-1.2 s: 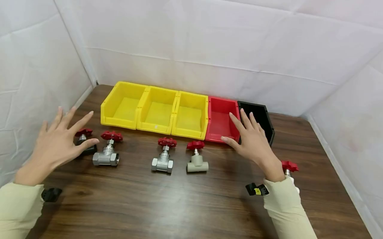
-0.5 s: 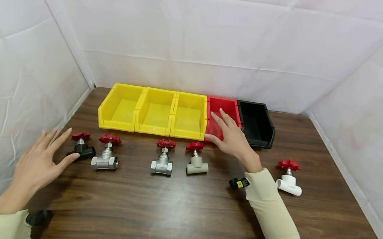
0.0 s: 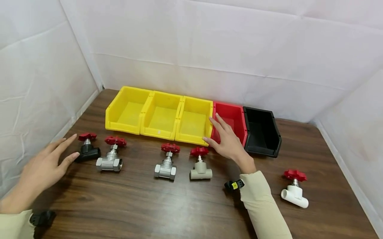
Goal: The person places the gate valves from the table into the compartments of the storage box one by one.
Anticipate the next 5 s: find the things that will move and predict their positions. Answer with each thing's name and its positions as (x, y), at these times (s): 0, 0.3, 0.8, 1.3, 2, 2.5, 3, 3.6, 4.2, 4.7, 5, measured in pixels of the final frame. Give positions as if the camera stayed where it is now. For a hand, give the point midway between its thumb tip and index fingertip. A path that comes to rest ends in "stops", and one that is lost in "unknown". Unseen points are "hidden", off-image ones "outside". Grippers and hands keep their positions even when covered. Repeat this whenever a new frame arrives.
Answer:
black gate valve with red handwheel: (87, 147) (87, 147) (87, 147) (88, 146) (88, 146) (88, 146) (87, 144) (92, 134) (98, 122) (109, 113) (114, 110)
left hand: (85, 141) (88, 145) (95, 151) (102, 152) (102, 152) (102, 151) (101, 149) (105, 141) (109, 129) (120, 122) (124, 120)

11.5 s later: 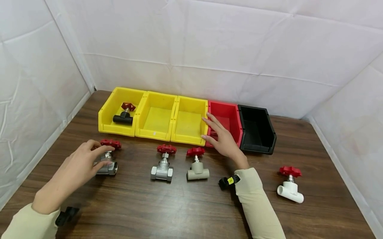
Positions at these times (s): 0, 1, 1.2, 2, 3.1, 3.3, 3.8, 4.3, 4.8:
silver metal gate valve with red handwheel: (108, 159) (107, 159) (108, 159) (107, 159) (110, 158) (113, 155) (122, 142) (135, 130) (144, 120)
left hand: (116, 155) (121, 166) (121, 165) (121, 166) (121, 164) (124, 161) (133, 151) (145, 138) (154, 129)

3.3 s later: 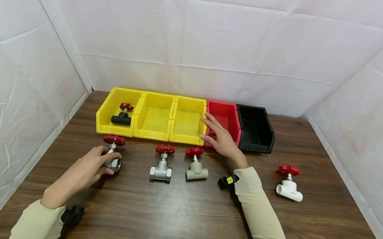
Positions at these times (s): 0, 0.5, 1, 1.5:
silver metal gate valve with red handwheel: (111, 155) (120, 142) (133, 130) (142, 120)
left hand: (123, 162) (131, 152) (143, 139) (152, 129)

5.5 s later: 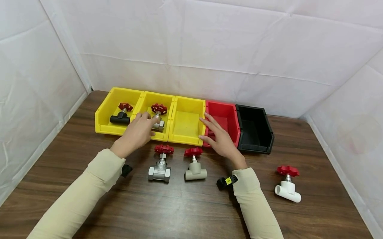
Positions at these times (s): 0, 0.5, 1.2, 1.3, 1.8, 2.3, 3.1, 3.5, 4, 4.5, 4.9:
silver metal gate valve with red handwheel: (161, 164) (161, 164) (161, 164) (161, 164) (162, 165) (162, 165) (161, 165) (162, 164) (163, 164) (172, 148) (182, 137)
left hand: (161, 127) (163, 139) (168, 166) (169, 168) (172, 172) (171, 171) (171, 170) (171, 169) (172, 169) (181, 157) (190, 147)

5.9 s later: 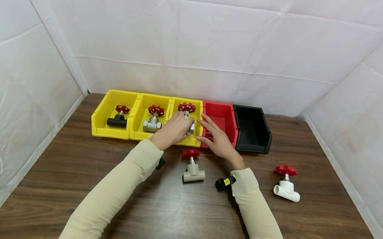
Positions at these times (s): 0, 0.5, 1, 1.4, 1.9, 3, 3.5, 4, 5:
left hand: (193, 128) (195, 127) (192, 129) (191, 128) (194, 124) (174, 124) stops
right hand: (199, 129) (199, 129) (199, 129) (199, 129) (199, 129) (202, 127) (201, 139) (190, 169) (187, 174)

